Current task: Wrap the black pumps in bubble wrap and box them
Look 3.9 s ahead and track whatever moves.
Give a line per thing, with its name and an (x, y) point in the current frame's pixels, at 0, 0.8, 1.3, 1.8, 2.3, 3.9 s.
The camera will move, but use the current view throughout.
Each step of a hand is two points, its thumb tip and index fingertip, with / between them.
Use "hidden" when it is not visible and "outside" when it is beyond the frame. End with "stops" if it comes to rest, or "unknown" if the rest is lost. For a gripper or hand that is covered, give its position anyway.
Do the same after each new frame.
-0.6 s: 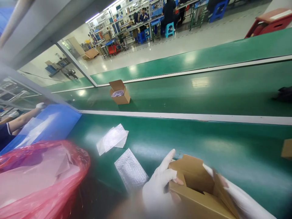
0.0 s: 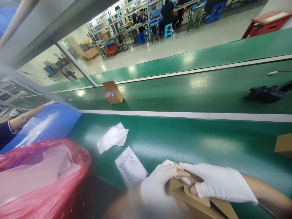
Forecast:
small brown cardboard box: (198, 198) (164, 136) (155, 124) stops
black pump with wired controller: (265, 94) (265, 94) (265, 94) (208, 91) (214, 147) (187, 166)
bubble wrap pouch: (130, 167) (130, 167) (130, 166) (128, 149) stops
left hand: outside/(192, 178) (153, 139)/(149, 141) (136, 159)/(134, 154) (149, 151)/(152, 149) (217, 157)/(200, 141) (220, 179)/(202, 162)
right hand: (193, 191)/(181, 183) (176, 126)/(175, 123) (199, 105)/(206, 100) (208, 101)/(213, 100) (210, 157)/(203, 151) (212, 156)/(208, 157)

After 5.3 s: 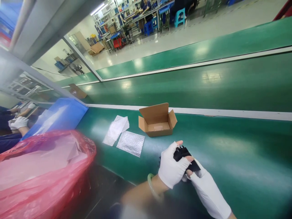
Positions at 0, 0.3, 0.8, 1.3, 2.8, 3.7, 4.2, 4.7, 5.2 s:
black pump with wired controller: (185, 159) (179, 165) (180, 168) (199, 172) (219, 188) (231, 185) (233, 182) (219, 173) (200, 196)
bubble wrap pouch: (131, 143) (130, 141) (150, 145) (166, 134) (213, 141) (205, 143) (212, 147) (206, 152) (207, 183)
left hand: (192, 158)/(182, 142) (147, 149)/(145, 145) (155, 161)/(156, 163) (179, 160)/(178, 164) (223, 171)/(222, 172) (235, 184)/(231, 182) (232, 187)/(233, 186) (221, 189)/(222, 187) (189, 193)/(180, 165)
right hand: (185, 166)/(182, 159) (186, 164)/(185, 168) (184, 168)/(184, 161) (197, 174)/(203, 166) (223, 181)/(222, 176) (225, 177)/(228, 163) (223, 174)/(224, 166) (220, 172)/(217, 167) (220, 190)/(227, 178)

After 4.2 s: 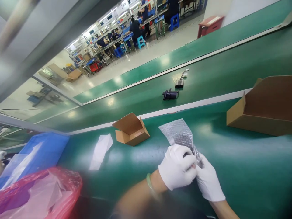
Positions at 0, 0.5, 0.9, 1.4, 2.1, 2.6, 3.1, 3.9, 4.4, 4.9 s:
black pump with wired controller: (192, 161) (180, 158) (170, 184) (168, 196) (94, 146) (117, 122) (117, 117) (112, 115) (116, 123) (112, 124)
bubble wrap pouch: (180, 137) (174, 144) (182, 171) (166, 169) (86, 140) (111, 117) (113, 111) (106, 112) (114, 123) (110, 123)
left hand: (192, 165)/(193, 164) (187, 171)/(187, 169) (168, 187)/(159, 163) outside/(174, 179) (132, 143)/(134, 126) (133, 127)/(133, 113) (132, 120)/(134, 110) (129, 127)/(129, 126) (128, 131)/(126, 129) (126, 129)/(128, 126)
right hand: (188, 158)/(190, 151) (185, 157)/(185, 154) (191, 173)/(197, 160) unknown

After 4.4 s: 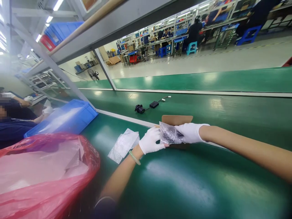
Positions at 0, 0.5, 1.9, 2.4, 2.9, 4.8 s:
small brown cardboard box: (177, 131) (177, 131) (186, 122) (198, 106) (146, 101) (146, 101)
black pump with wired controller: (173, 136) (168, 133) (192, 121) (206, 107) (154, 107) (154, 107)
bubble wrap pouch: (171, 134) (166, 132) (186, 124) (199, 107) (147, 101) (147, 101)
left hand: (170, 146)/(165, 140) (166, 141)/(168, 138) (175, 138)/(169, 125) (188, 117)/(178, 109) (181, 142)/(175, 134) outside
right hand: (178, 135)/(174, 129) (168, 135)/(167, 127) (191, 131)/(192, 129) unknown

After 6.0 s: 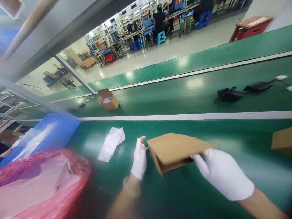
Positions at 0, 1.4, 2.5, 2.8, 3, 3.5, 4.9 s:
small brown cardboard box: (177, 151) (137, 127) stops
black pump with wired controller: (232, 94) (195, 96) (180, 174) (176, 169) (179, 169) hidden (158, 171)
bubble wrap pouch: (110, 144) (110, 144) (110, 144) (110, 144) (110, 144) (110, 144) (128, 161)
left hand: (142, 143)/(147, 139) (168, 141)/(171, 146) (199, 150)/(183, 137) (189, 141)/(183, 138) (182, 139)/(177, 139) (151, 154)/(147, 147) (135, 170)/(135, 169)
right hand: (193, 152)/(186, 143) (192, 104)/(195, 98) (191, 122)/(182, 121) (199, 135)/(192, 133) (189, 152)/(183, 146) unknown

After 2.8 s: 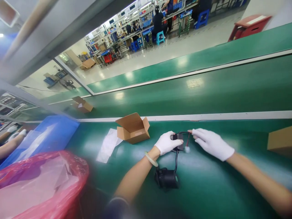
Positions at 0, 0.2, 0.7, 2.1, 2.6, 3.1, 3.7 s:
black pump with wired controller: (170, 170) (171, 171) hidden (150, 173) (144, 178) (153, 177) (165, 173)
bubble wrap pouch: (108, 145) (108, 145) (108, 145) (126, 162) (132, 162) (136, 153) (153, 154)
left hand: (185, 142)/(180, 139) (178, 140)/(174, 140) (148, 155)/(144, 148) (132, 171)/(132, 170) (140, 166)/(143, 168) (147, 165)/(149, 168) (161, 173)/(162, 175)
right hand: (195, 136)/(189, 134) (185, 153)/(180, 147) unknown

